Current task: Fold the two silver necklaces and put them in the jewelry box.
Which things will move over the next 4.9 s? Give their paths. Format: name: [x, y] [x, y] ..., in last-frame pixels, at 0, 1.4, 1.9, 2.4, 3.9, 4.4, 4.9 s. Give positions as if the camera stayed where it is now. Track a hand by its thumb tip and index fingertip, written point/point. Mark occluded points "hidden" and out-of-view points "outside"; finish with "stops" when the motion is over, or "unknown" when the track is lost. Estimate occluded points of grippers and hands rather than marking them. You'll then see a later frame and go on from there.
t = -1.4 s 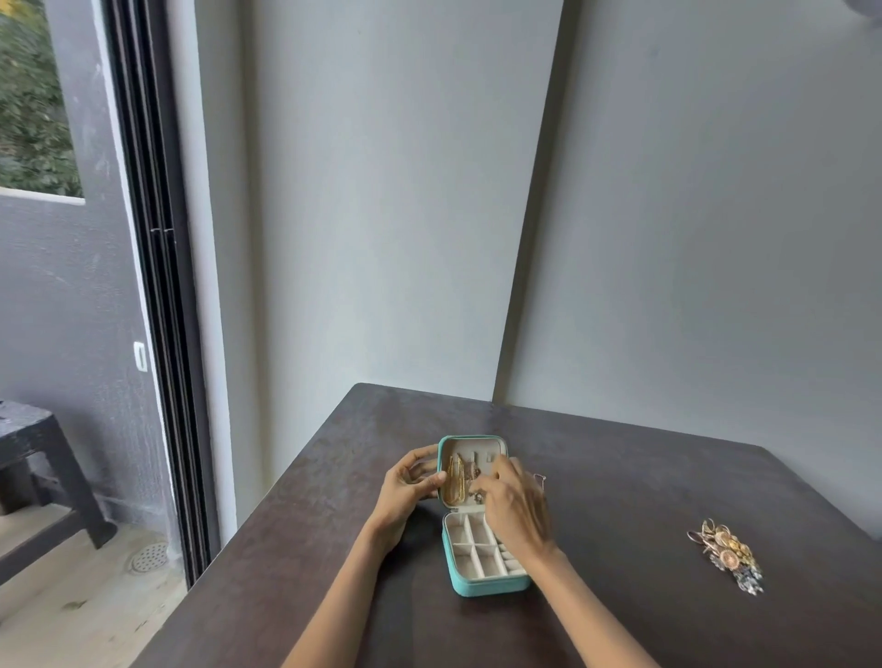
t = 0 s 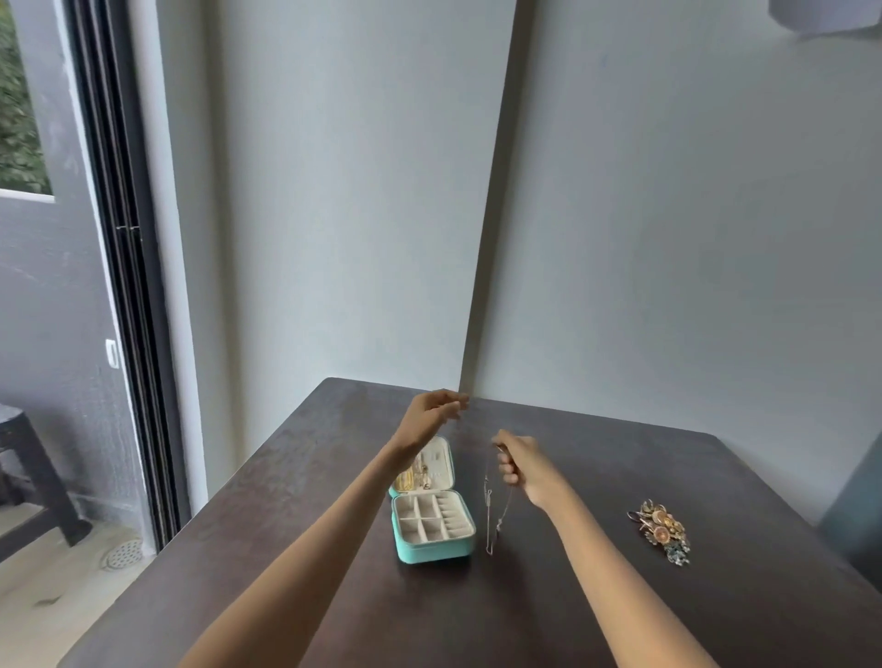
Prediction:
thin chain necklace with pendant: [492, 510] [498, 475] [562, 485] [511, 428] [521, 479] [520, 476] [512, 486]
left hand: [456, 407]/[467, 403] [515, 364]/[523, 374] [524, 423]/[539, 436] [505, 393]/[512, 401] [539, 455]/[529, 480] [537, 466]/[529, 482] [502, 475]/[514, 489]
right hand: [497, 443]/[497, 448] [532, 432]/[524, 442] [524, 416]/[530, 434] [528, 441]/[530, 458] [526, 476]/[531, 463] [528, 477]/[530, 473] [511, 491]/[526, 480]

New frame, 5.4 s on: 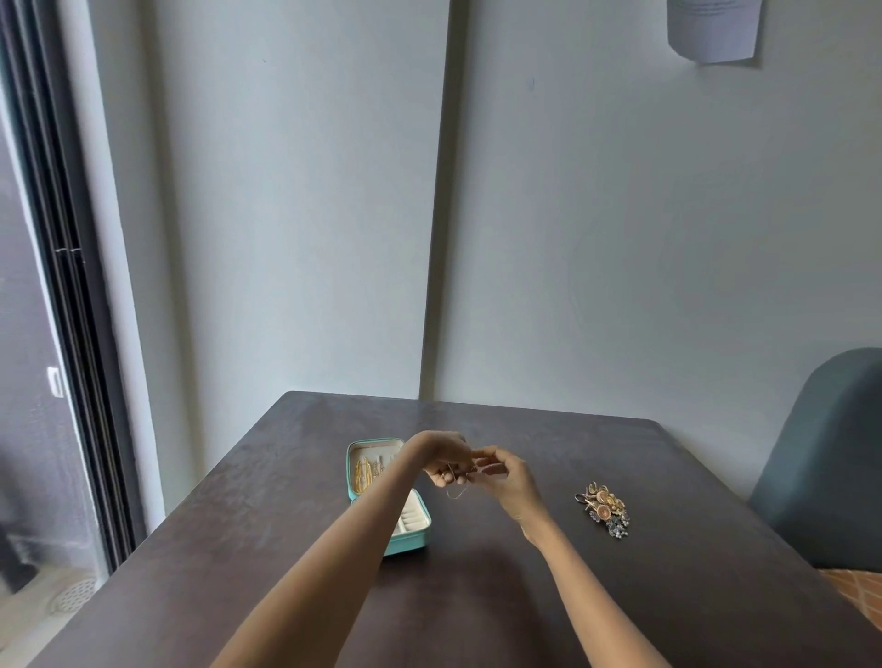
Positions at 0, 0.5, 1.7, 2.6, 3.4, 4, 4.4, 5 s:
thin chain necklace with pendant: [458, 483] [463, 481] [454, 495] [465, 465] [454, 450] [447, 457] [436, 457] [429, 462]
left hand: [453, 468]/[464, 479] [453, 467]/[463, 477] [456, 481]/[459, 474] [468, 447]/[477, 438] [462, 438]/[463, 407] [454, 441]/[456, 409] [437, 444]/[433, 412] [422, 441]/[420, 407]
right hand: [466, 471]/[470, 460] [458, 478]/[466, 466] [459, 484]/[474, 491] [483, 471]/[480, 477] [482, 467]/[488, 459] [459, 450]/[453, 432] [448, 444]/[443, 439] [425, 445]/[427, 428]

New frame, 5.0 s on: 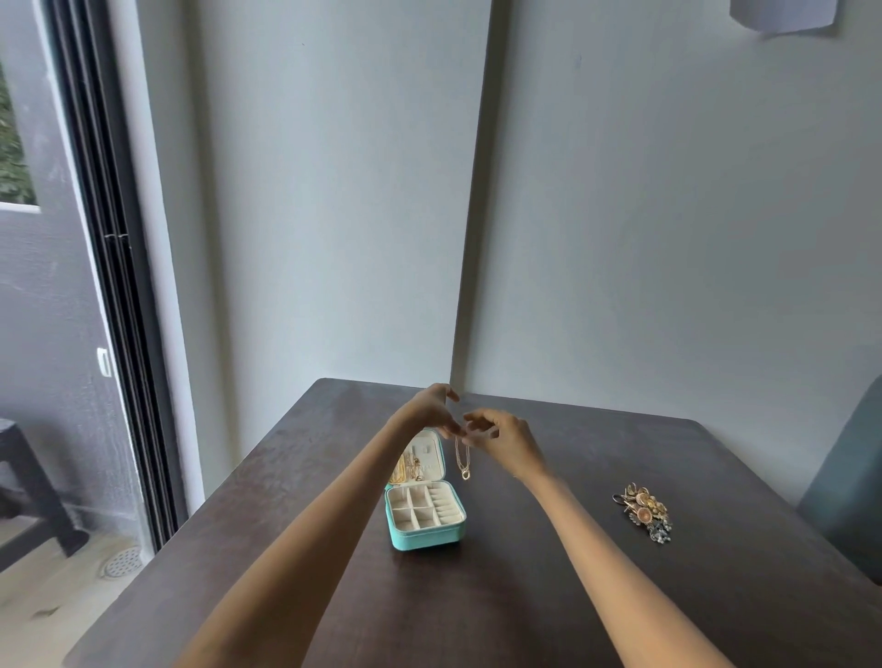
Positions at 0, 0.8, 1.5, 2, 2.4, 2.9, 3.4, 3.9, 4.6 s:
thin chain necklace with pendant: [463, 456] [445, 445] [441, 451] [443, 444] [454, 426] [433, 437] [438, 422] [474, 453] [484, 487]
left hand: [457, 434]/[454, 400] [442, 424]/[436, 414] [395, 441]/[385, 436] [396, 442]/[396, 438] [396, 442]/[400, 438] [395, 429]/[392, 419] [436, 408]/[444, 425] [422, 380]/[422, 401] [496, 381]/[494, 399]
right hand: [460, 438]/[462, 421] [445, 429]/[446, 432] [442, 429]/[440, 435] [447, 417]/[445, 423] [451, 375]/[451, 380] [430, 409]/[427, 413] [439, 385]/[436, 392] [511, 416]/[504, 419] [509, 408]/[496, 423]

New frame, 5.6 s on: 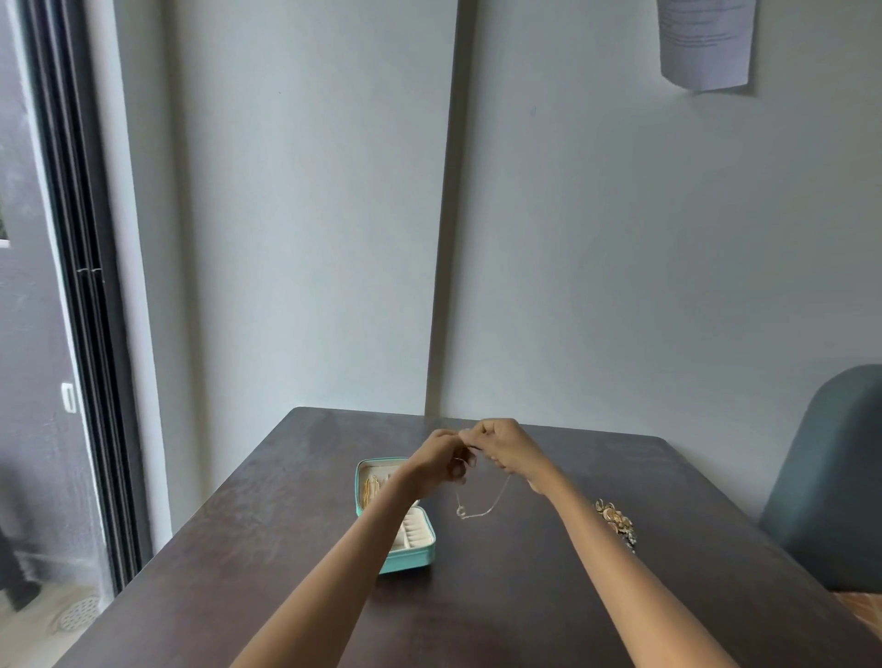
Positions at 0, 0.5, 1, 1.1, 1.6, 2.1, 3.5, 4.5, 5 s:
thin chain necklace with pendant: [475, 503] [478, 466] [473, 502] [473, 502] [466, 490] [462, 492] [465, 475] [425, 479] [429, 478]
left hand: [468, 439]/[481, 454] [456, 419]/[465, 428] [454, 451]/[469, 463] [459, 458]/[470, 471] [474, 452]/[477, 489] [469, 465]/[466, 490] [476, 428]/[478, 491] [445, 453]/[432, 475] [431, 455]/[438, 445]
right hand: [461, 432]/[473, 449] [480, 449]/[480, 465] [460, 476]/[465, 473] [465, 471]/[468, 466] [484, 481]/[483, 462] [479, 476]/[475, 470] [475, 477]/[464, 474] [440, 473]/[439, 474] [436, 455]/[431, 458]

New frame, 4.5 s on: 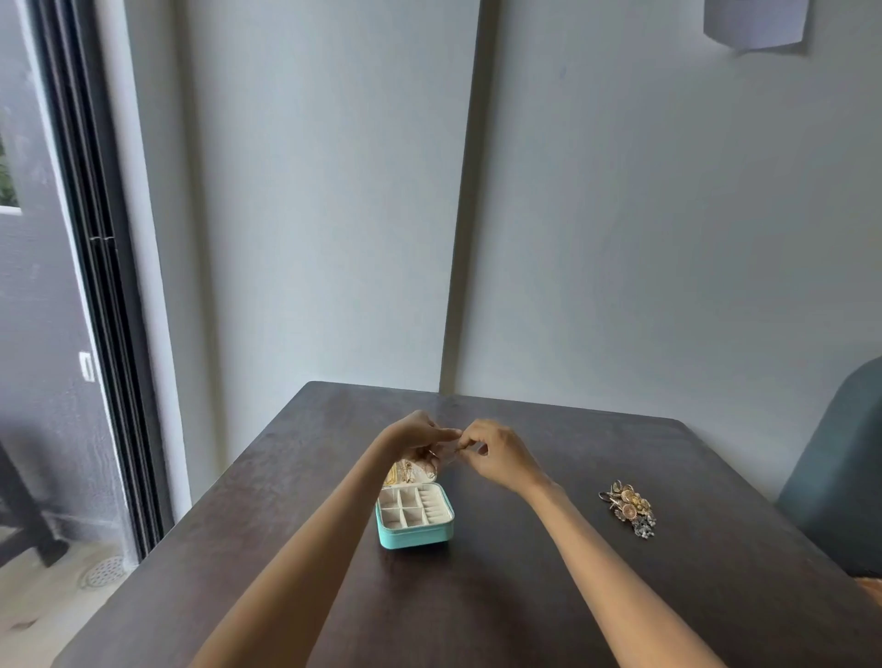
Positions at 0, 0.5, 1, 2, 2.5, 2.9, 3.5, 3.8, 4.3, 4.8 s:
thin chain necklace with pendant: [444, 456] [448, 454] [427, 448] [426, 449] [425, 457] stops
left hand: [464, 431]/[450, 452] [450, 432]/[457, 422] [427, 435]/[425, 413] [417, 442]/[418, 425] [418, 446]/[418, 436] [373, 442]/[368, 428] [378, 452]/[373, 448] [380, 451]/[376, 442] [383, 456]/[384, 439] [384, 456]/[386, 438]
right hand: [459, 450]/[458, 451] [455, 432]/[450, 435] [437, 435]/[436, 438] [430, 439]/[428, 439] [424, 446]/[422, 452] [424, 437]/[419, 444] [423, 442]/[421, 452] [419, 438]/[416, 447] [443, 460]/[439, 456] [428, 453]/[438, 440]

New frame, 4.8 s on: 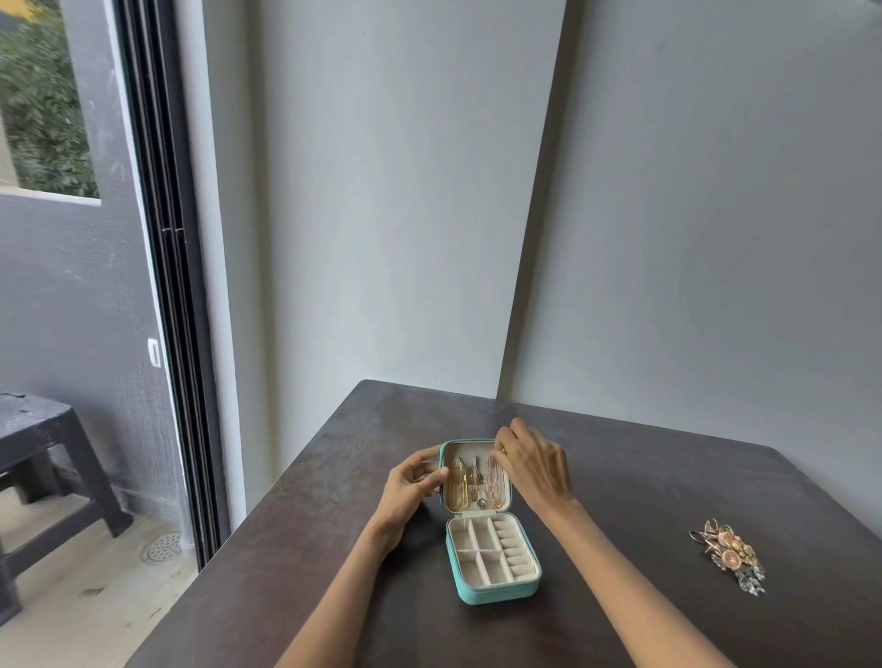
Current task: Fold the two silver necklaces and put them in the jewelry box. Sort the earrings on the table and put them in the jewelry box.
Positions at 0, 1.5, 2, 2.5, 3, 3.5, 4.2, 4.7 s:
left hand: [448, 473]/[450, 452] [451, 478]/[451, 451] [450, 478]/[450, 451] [450, 478]/[451, 451] [447, 477]/[450, 451] [451, 477]/[449, 451] [442, 475]/[446, 467] [439, 473]/[442, 474]
right hand: [494, 472]/[508, 459] [509, 509]/[488, 506] [518, 513]/[502, 517] [522, 509]/[501, 511] [533, 507]/[502, 506] [528, 503]/[498, 501] [519, 517]/[517, 491] [526, 519]/[522, 495]

